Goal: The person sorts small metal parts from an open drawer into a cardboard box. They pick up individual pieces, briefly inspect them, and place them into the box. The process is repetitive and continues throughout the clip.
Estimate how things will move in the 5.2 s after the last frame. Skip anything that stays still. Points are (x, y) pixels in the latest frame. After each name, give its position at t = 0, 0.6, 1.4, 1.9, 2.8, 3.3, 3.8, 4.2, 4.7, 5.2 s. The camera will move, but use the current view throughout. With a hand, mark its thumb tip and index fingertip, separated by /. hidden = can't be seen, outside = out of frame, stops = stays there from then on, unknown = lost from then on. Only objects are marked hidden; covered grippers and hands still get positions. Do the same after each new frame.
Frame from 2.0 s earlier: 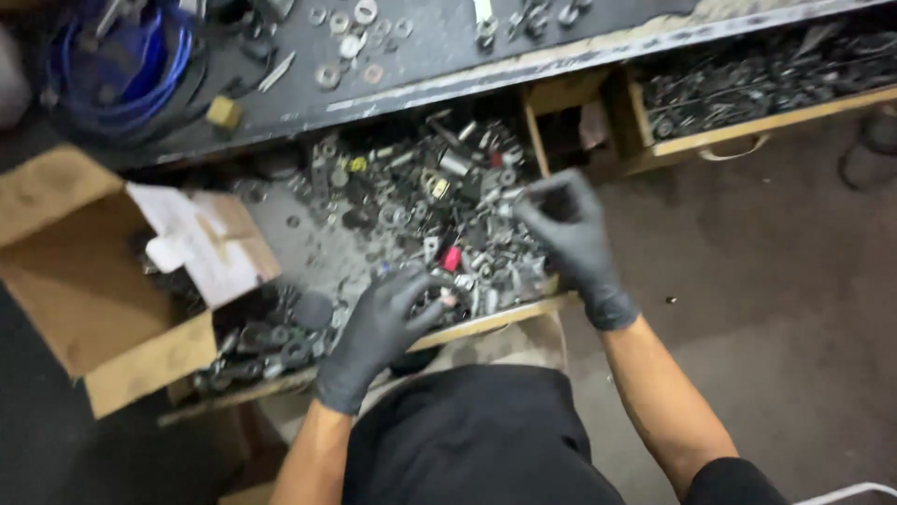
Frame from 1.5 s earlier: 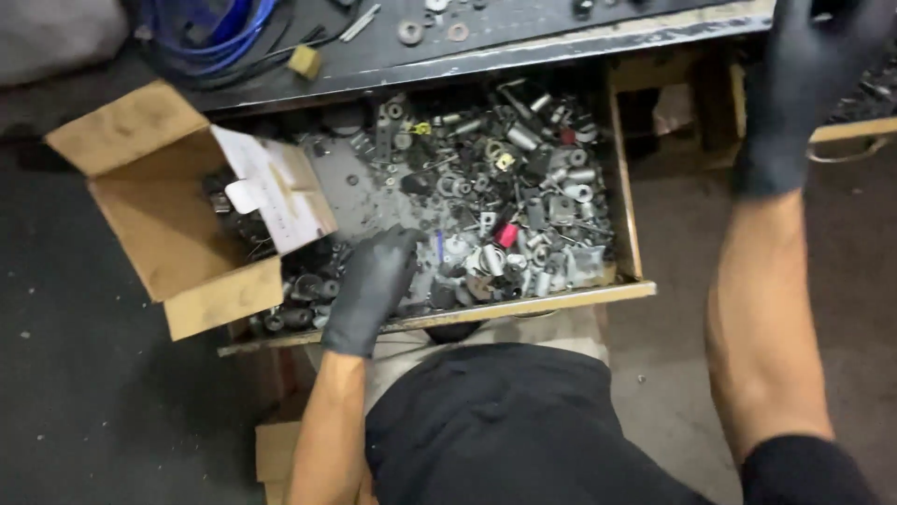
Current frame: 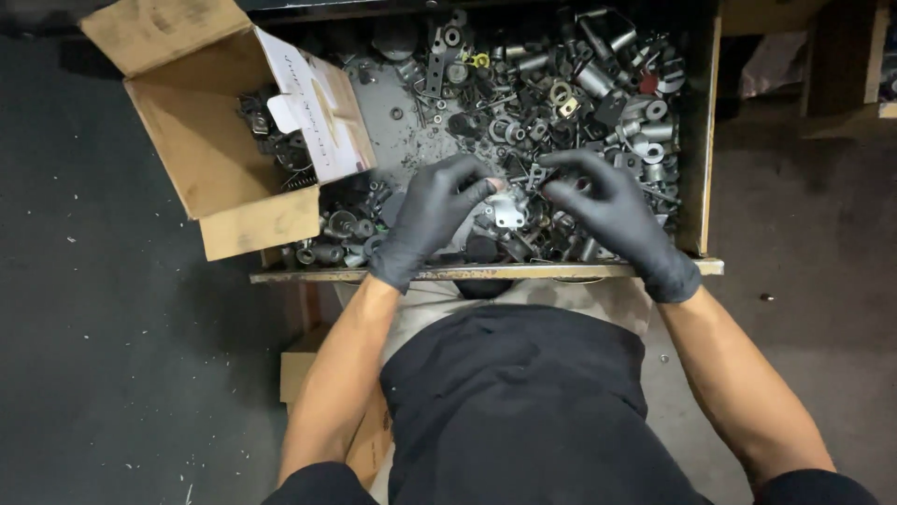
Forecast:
silver cylindrical spacer: hidden hidden (501, 191) (522, 189) hidden hidden hidden hidden hidden hidden
steel ring: hidden (503, 213) (503, 213) (503, 213) (503, 213) (508, 207) (462, 203) (424, 200) (417, 192) (417, 192)
left hand: (502, 186)/(496, 185) (404, 221)/(410, 205) (439, 239)/(435, 231) (386, 233)/(374, 216) (388, 234)/(368, 199) (503, 218)/(505, 194) (503, 221)/(505, 189) (437, 224)/(432, 186) (475, 251)/(481, 231) (469, 243)/(479, 229)
right hand: (542, 196)/(537, 162) (538, 174)/(536, 154) (564, 132)/(492, 137) (580, 138)/(508, 136) (607, 139)/(566, 122) (564, 175)/(547, 147) (550, 183)/(537, 167) (538, 194)/(524, 181) (545, 186)/(531, 172) (544, 186)/(530, 171)

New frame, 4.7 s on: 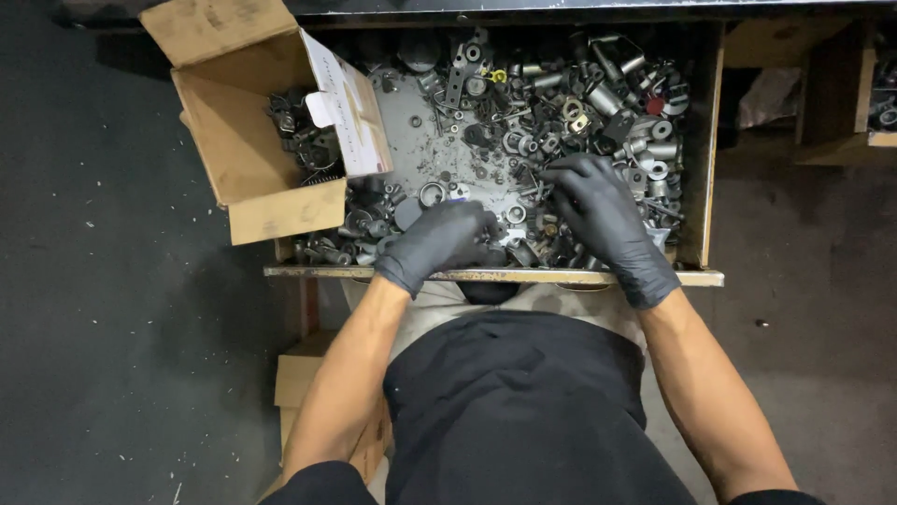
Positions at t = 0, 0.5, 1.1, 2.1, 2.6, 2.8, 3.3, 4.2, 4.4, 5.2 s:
left hand: (486, 253)/(493, 235) (482, 244)/(492, 231) (478, 254)/(485, 233) (442, 217)/(449, 196) (491, 253)/(487, 246) (500, 250)/(484, 244) (486, 229)/(497, 219) (456, 223)/(456, 205) (451, 203)/(442, 174) (446, 195)/(442, 186)
right hand: (556, 195)/(543, 181) (556, 194)/(544, 179) (551, 194)/(547, 178) (552, 191)/(541, 174) (557, 191)/(547, 174) (555, 192)/(546, 175) (509, 237)/(501, 213) (583, 154)/(569, 136) (590, 150)/(578, 132) (595, 146)/(582, 129)

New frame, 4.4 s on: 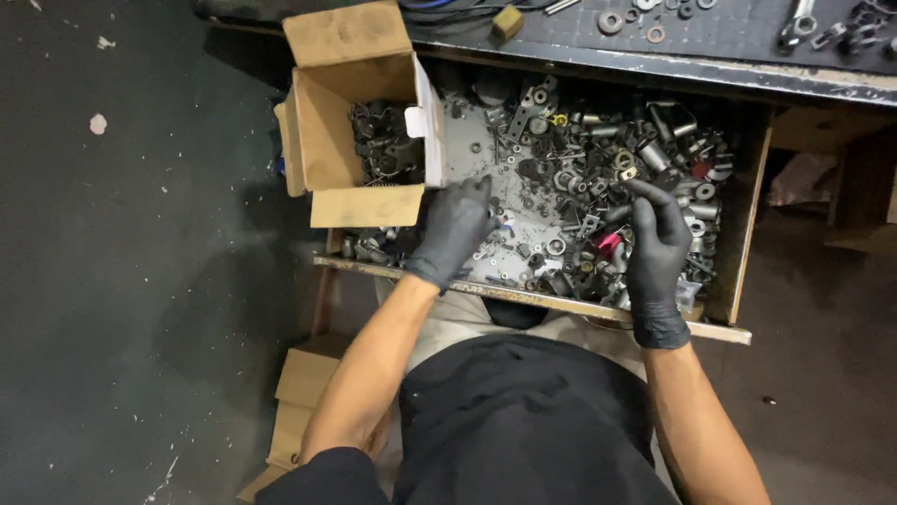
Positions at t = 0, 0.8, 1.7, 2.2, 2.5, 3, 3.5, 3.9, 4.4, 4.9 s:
large hex flange nut: (565, 180) (565, 180) (565, 180) (565, 180) (565, 180) (565, 180) (565, 180) (565, 180) (547, 181) (515, 233)
left hand: (496, 226)/(493, 198) (489, 219)/(488, 210) (493, 236)/(491, 228) (427, 182)/(432, 181) (471, 244)/(479, 229) (569, 209)/(571, 193) (538, 204)/(549, 182) (471, 232)/(477, 203) (553, 203)/(551, 178) (506, 260)/(516, 213)
right hand: (643, 196)/(633, 179) (648, 194)/(637, 177) (637, 198)/(625, 181) (635, 198)/(622, 184) (642, 197)/(630, 182) (684, 195)/(649, 178) (682, 194)/(646, 177) (673, 192)/(636, 176) (678, 191)/(641, 174) (554, 228)/(546, 214)

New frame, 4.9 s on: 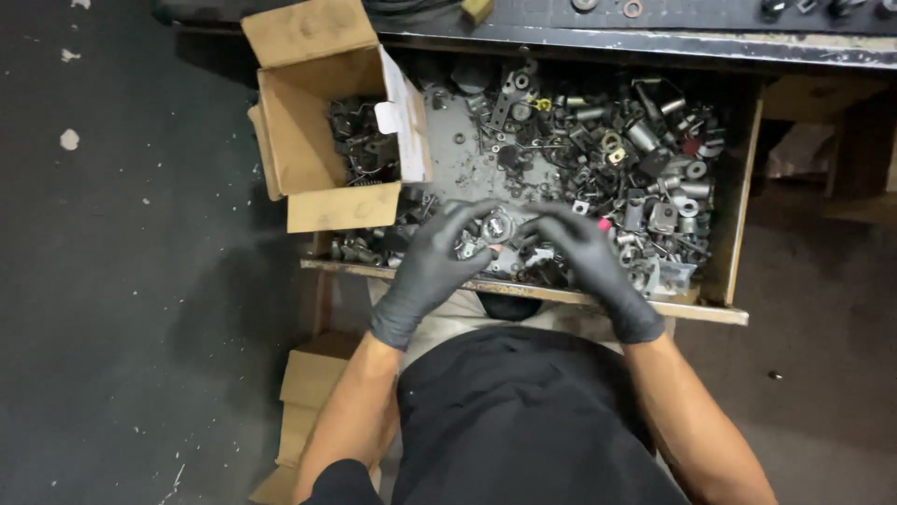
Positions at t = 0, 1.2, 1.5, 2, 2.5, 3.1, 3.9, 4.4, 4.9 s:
large hex flange nut: (496, 226) (538, 230) (541, 226) (537, 213) hidden hidden hidden hidden hidden
left hand: (491, 254)/(497, 204) (527, 248)/(541, 200) (526, 243)/(541, 201) (514, 234)/(518, 209) (390, 192)/(379, 153) (478, 258)/(470, 244) (477, 223)/(475, 216) (497, 230)/(501, 209) (506, 201)/(504, 183)
right hand: (539, 217)/(531, 202) (538, 227)/(536, 216) (544, 228)/(536, 220) (559, 208)/(534, 219) (559, 206)/(548, 215) (542, 254)/(552, 179) (584, 210)/(581, 193) (581, 209)/(572, 191) (555, 210)/(547, 192)

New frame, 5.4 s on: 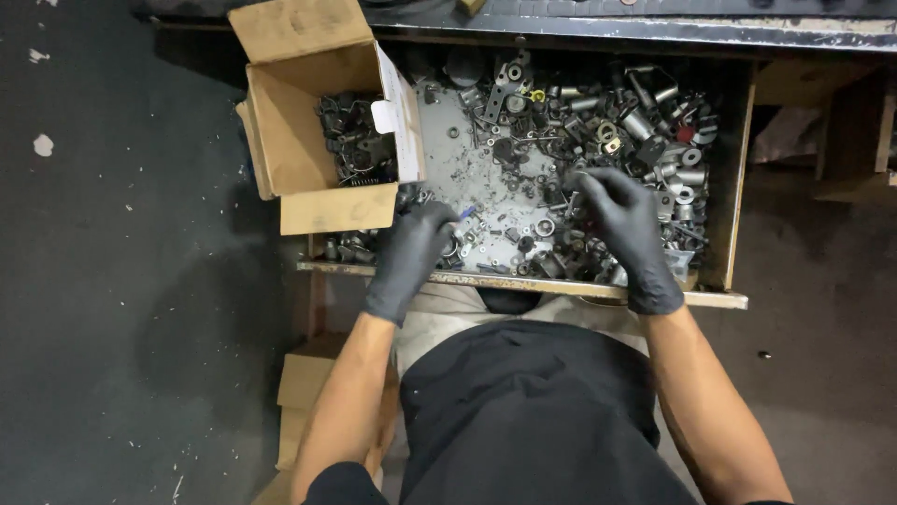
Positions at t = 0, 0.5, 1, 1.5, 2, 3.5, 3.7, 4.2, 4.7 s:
wide silver washer: (576, 177) (605, 154) (645, 146) (646, 68) outside stops
tiny dark fastener: hidden hidden hidden (436, 206) (459, 203) hidden hidden hidden hidden
left hand: (470, 228)/(470, 222) (433, 229)/(428, 225) (446, 216)/(441, 216) (446, 210)/(443, 215) (464, 201)/(455, 183) (445, 232)/(459, 213) (478, 171)/(474, 155) (486, 144)/(493, 122) (497, 140)/(496, 128)
right hand: (582, 179)/(575, 176) (621, 160)/(614, 147) (653, 155)/(648, 143) outside (461, 210)/(461, 190) (473, 92)/(454, 62) (556, 138)/(543, 111) (571, 148)/(565, 137) (561, 154)/(555, 143)

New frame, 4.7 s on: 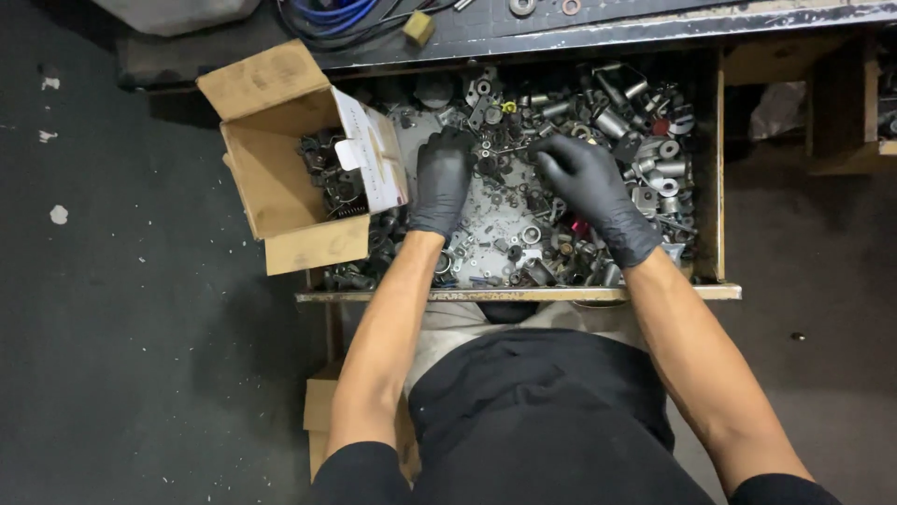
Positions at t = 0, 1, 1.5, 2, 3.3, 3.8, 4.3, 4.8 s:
small grey metal fitting: hidden (571, 235) (610, 274) (634, 321) hidden hidden hidden hidden
silver rectangular clip nut: (558, 209) (558, 209) (558, 209) (558, 209) (534, 205) (446, 193) (298, 172) hidden
left hand: (476, 155)/(474, 143) (570, 229)/(584, 250) (614, 287)/(612, 272) (623, 323)/(632, 301) (533, 225)/(538, 187) (469, 276)/(463, 262) (296, 204)/(260, 142) (502, 252)/(509, 241)
right hand: (533, 164)/(526, 154) (575, 237)/(575, 218) (613, 272)/(618, 247) (624, 325)/(634, 306) (685, 302)/(694, 252) (571, 261)/(561, 225) (563, 217)/(551, 202) (602, 204)/(588, 192)

